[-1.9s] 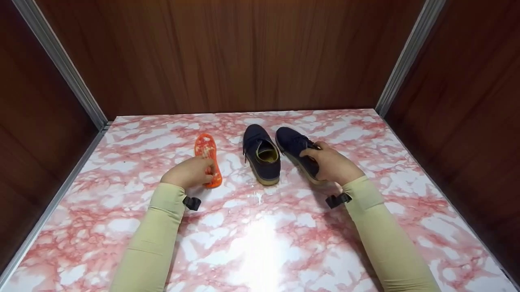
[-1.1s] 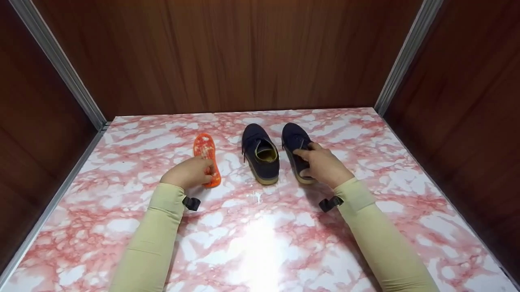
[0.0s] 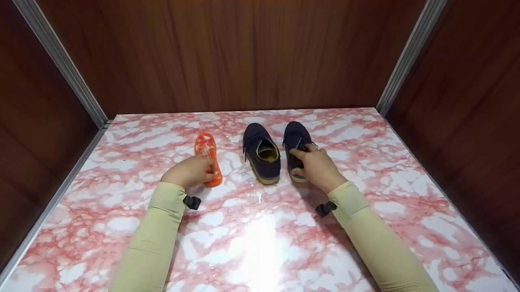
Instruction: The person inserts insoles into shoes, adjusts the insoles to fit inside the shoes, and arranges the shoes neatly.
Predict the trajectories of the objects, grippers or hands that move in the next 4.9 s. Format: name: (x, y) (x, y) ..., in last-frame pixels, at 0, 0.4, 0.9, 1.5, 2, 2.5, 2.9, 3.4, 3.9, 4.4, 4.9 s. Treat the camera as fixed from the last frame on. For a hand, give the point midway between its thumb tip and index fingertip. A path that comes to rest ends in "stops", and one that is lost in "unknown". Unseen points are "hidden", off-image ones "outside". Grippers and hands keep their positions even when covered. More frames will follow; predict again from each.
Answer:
navy blue shoe: (262, 153) (262, 153) (262, 153) (262, 153) (255, 148) (256, 149) (256, 148) (254, 150) (253, 152) (251, 151) (248, 151)
right hand: (294, 158) (294, 158) (289, 146) (261, 147) stops

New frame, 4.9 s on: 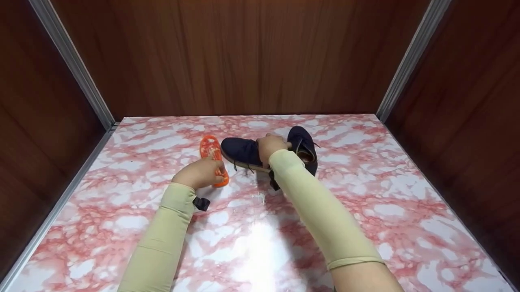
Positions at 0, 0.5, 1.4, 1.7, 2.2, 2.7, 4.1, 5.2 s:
navy blue shoe: (253, 154) (253, 155) (253, 155) (253, 156) (252, 156) (252, 155) (258, 158) (258, 187)
right hand: (266, 153) (265, 144) (261, 152) (262, 151) (260, 153) (261, 151) (264, 154) (264, 182)

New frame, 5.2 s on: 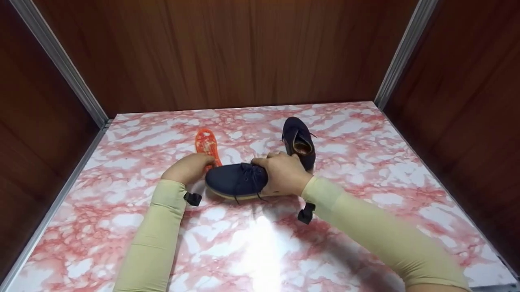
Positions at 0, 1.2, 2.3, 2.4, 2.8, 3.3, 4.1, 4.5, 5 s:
left hand: (218, 167) (245, 174) (251, 187) (251, 188) (252, 187) (252, 188) (249, 191) (249, 188) (250, 187)
right hand: (260, 175) (259, 181) (260, 183) (260, 183) (261, 184) (249, 168) (221, 157) (211, 164) (225, 166)

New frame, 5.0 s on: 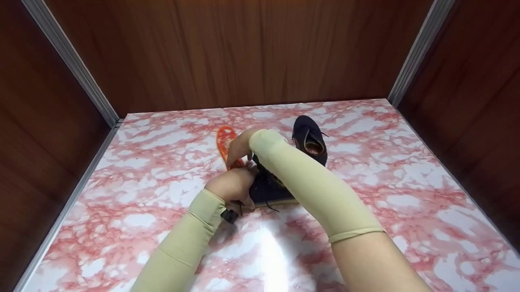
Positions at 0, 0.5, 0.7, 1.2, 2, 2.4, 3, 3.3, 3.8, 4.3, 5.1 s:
orange insole: (228, 149) (238, 148) (243, 149) (246, 150) (249, 151) (254, 155) (250, 155) (251, 155) (253, 147) (251, 142) (265, 133)
right hand: (235, 167) (255, 161) (260, 156) (260, 150) (266, 153) (273, 153) (261, 158) (261, 154) (260, 149) (258, 144) (269, 136)

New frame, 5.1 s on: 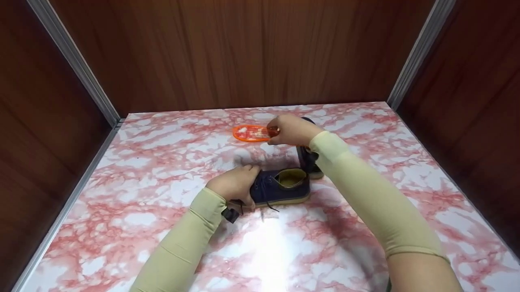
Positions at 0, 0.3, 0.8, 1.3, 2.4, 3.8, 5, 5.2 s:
orange insole: (266, 134) (273, 139) (284, 146) (292, 153) (297, 158) stops
left hand: (261, 188) (261, 188) (263, 188) (263, 187) (274, 178) (278, 188) (277, 187) (277, 184)
right hand: (270, 137) (278, 140) (288, 148) (294, 153) (302, 162) (301, 161) stops

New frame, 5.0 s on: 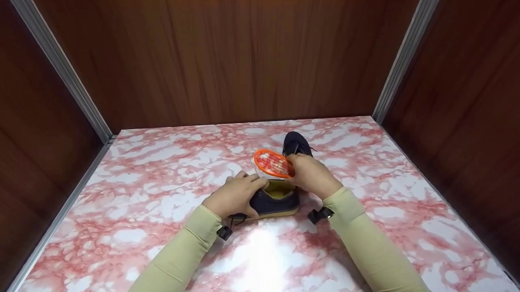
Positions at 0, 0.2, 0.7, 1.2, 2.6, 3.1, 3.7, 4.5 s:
orange insole: (286, 168) (287, 169) (298, 171) (299, 166) (309, 176) (305, 179) (302, 180) (301, 180)
right hand: (289, 169) (289, 170) (299, 170) (296, 164) (294, 182) (290, 185) (299, 184) (301, 184)

